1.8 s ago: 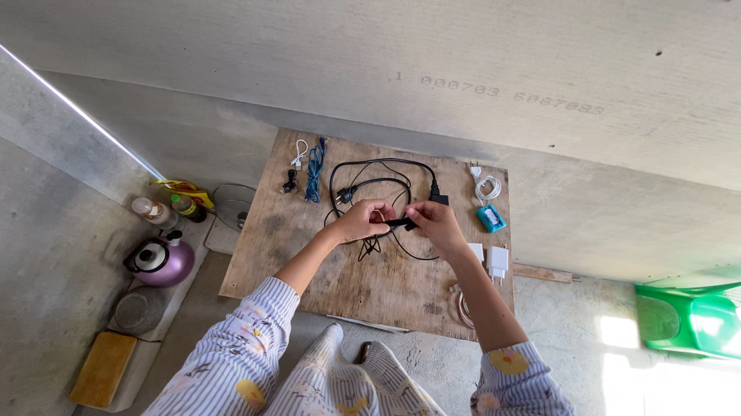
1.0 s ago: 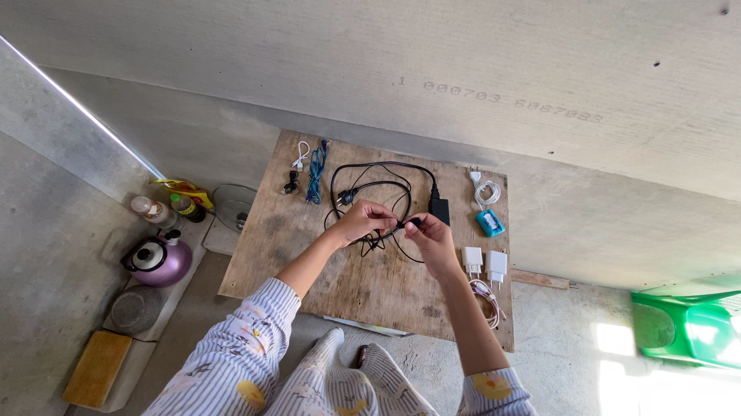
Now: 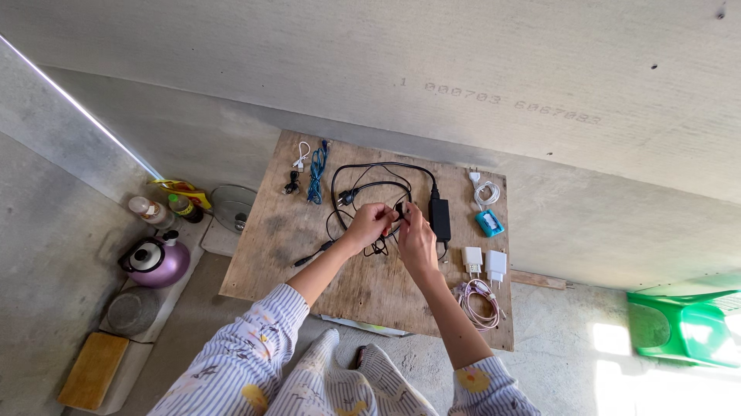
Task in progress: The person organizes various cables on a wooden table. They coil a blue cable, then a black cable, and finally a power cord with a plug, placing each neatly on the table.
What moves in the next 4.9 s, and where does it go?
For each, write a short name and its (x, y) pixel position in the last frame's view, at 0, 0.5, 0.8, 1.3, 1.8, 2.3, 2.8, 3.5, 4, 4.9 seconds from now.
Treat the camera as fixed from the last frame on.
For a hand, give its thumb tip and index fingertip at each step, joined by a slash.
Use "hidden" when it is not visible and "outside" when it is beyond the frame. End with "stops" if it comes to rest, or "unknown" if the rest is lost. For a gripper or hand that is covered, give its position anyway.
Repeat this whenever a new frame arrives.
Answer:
black laptop charger with cables: (394, 215) (394, 215) (394, 217) (392, 221) (396, 221) (390, 230) (391, 236) (407, 205) (392, 180) (378, 181)
left hand: (397, 214)/(394, 223) (392, 210)/(390, 220) (395, 217)/(394, 222) (401, 207)/(387, 234) (405, 235)/(388, 247) (379, 242)/(376, 238) (392, 244)/(392, 243) (339, 166)/(319, 180) (347, 112)/(350, 79) (376, 105)/(369, 90)
right hand: (404, 221)/(409, 204) (409, 214)/(410, 205) (398, 227)/(393, 224) (401, 227)/(402, 245) (435, 220)/(440, 241) (474, 231)/(476, 240) (404, 265)/(410, 263) (472, 163)/(475, 181) (437, 106)/(424, 128) (365, 138)/(380, 145)

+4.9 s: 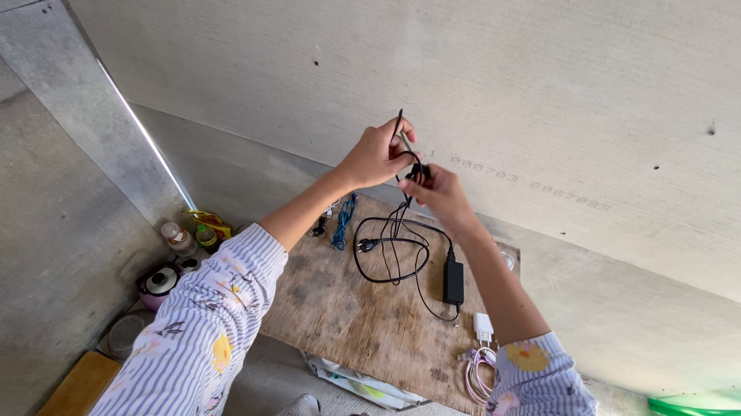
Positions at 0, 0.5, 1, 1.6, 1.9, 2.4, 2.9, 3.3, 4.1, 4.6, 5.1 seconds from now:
black laptop charger with cables: (408, 220) (411, 221) (407, 230) (408, 248) (411, 252) (420, 261) (419, 263) (410, 236) (399, 232) (400, 231) (390, 236)
left hand: (415, 158)/(411, 146) (403, 162)/(407, 171) (408, 175)/(409, 183) (417, 206)/(422, 215) (422, 210)/(425, 219) (382, 211)/(392, 207) (397, 221)/(391, 221) (483, 97)/(473, 120) (407, 128)/(411, 147) (403, 136)/(422, 160) (385, 132)/(372, 155)
right hand: (402, 183)/(414, 190) (425, 177)/(434, 173) (421, 185)/(420, 187) (445, 212)/(463, 186) (439, 213)/(439, 215) (510, 220)/(498, 220) (510, 206)/(510, 203) (531, 128)/(507, 134) (420, 195)/(422, 192) (406, 203)/(412, 199) (378, 254)/(377, 259)

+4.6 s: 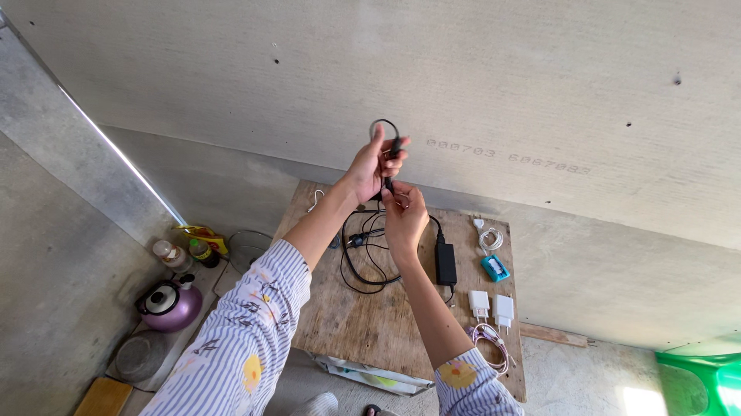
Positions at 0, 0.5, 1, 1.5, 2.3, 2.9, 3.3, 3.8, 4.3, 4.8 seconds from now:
black laptop charger with cables: (384, 220) (375, 226) (367, 227) (377, 233) (373, 228) (374, 234) (376, 236) (372, 238) (361, 240) (368, 244)
left hand: (374, 124)/(397, 146) (354, 122)/(343, 147) (317, 113)/(308, 139) (358, 186)/(362, 202) (348, 162)/(347, 180) (362, 208)/(358, 213) (377, 228)/(377, 229) (364, 212)/(362, 223) (294, 199)/(299, 210) (340, 242)/(350, 231)
right hand: (387, 191)/(392, 186) (367, 245)/(367, 249) (376, 240)/(372, 244) (387, 191)/(382, 193) (361, 269)/(364, 234) (405, 211)/(399, 202) (395, 204)/(393, 196) (372, 188)/(373, 177) (331, 262)/(326, 267) (351, 225)/(347, 229)

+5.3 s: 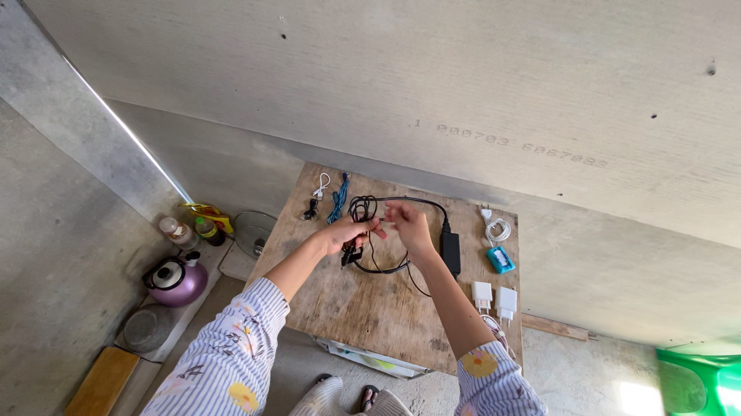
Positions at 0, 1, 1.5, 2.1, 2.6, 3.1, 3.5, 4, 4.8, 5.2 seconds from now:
black laptop charger with cables: (391, 237) (392, 233) (391, 236) (390, 236) (373, 252) (370, 254) (370, 243) (368, 229) (405, 244) (387, 238)
left hand: (379, 220)/(377, 232) (390, 239)/(380, 229) (375, 217)/(376, 224) (329, 182)/(334, 193) (196, 246)/(203, 250) (234, 222)/(238, 232) (256, 199)/(263, 205) (258, 204)/(265, 209) (229, 182)/(234, 187) (241, 174)/(247, 180)
right hand: (390, 211)/(385, 205) (375, 212)/(379, 215) (384, 228)/(380, 216) (425, 257)/(421, 252) (444, 276)/(438, 272) (354, 285)/(356, 280) (353, 283)/(352, 276) (395, 211)/(393, 210) (476, 252)/(471, 249) (443, 266)/(464, 244)

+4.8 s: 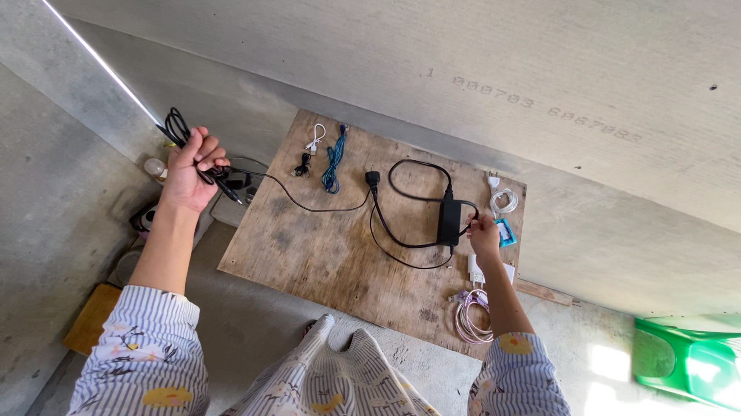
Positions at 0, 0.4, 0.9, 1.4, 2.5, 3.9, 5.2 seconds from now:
black laptop charger with cables: (399, 210) (381, 206) (377, 191) (385, 173) (383, 190) (413, 226) (397, 195)
left hand: (195, 131)/(202, 137) (210, 122)/(218, 129) (312, 30)/(328, 38) (336, 32)/(350, 37) (147, 95)/(151, 108) (457, 190)/(450, 204) (395, 182)/(395, 181)
right hand: (472, 219)/(468, 216) (437, 233)/(462, 211) (342, 208)/(345, 186) (352, 187)/(359, 169) (434, 134)/(456, 115) (382, 314)/(366, 315) (404, 143)/(394, 142)

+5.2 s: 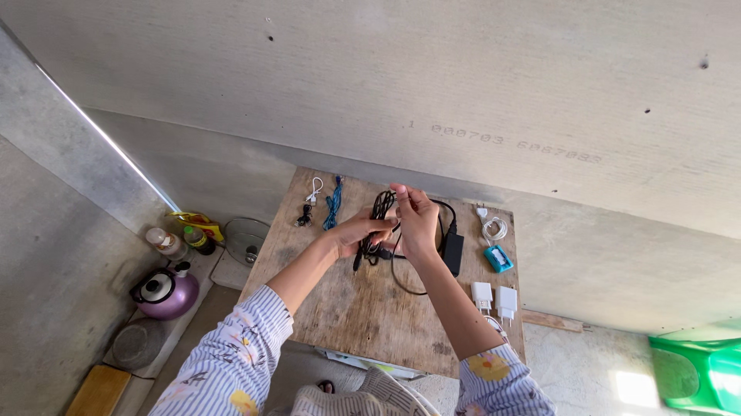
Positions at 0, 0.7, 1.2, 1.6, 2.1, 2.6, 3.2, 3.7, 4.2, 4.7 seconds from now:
black laptop charger with cables: (399, 233) (396, 236) (403, 230) (407, 228) (391, 228) (393, 225) (392, 231) (405, 241) (407, 253) (420, 260)
left hand: (396, 222)/(397, 222) (376, 201)/(377, 209) (392, 188)/(388, 196) (402, 182)/(400, 198) (353, 156)/(356, 169) (372, 167)/(367, 183) (390, 220)/(384, 230) (413, 250)/(409, 255) (395, 246)/(393, 256) (414, 294)/(408, 304)
right hand: (400, 188)/(392, 188) (374, 246)/(389, 227) (396, 262)/(387, 275) (373, 280)/(369, 297) (373, 272)/(373, 250) (359, 302)/(362, 299) (411, 222)/(404, 228) (417, 231)/(413, 233) (399, 285)/(389, 285) (412, 297)/(413, 296)

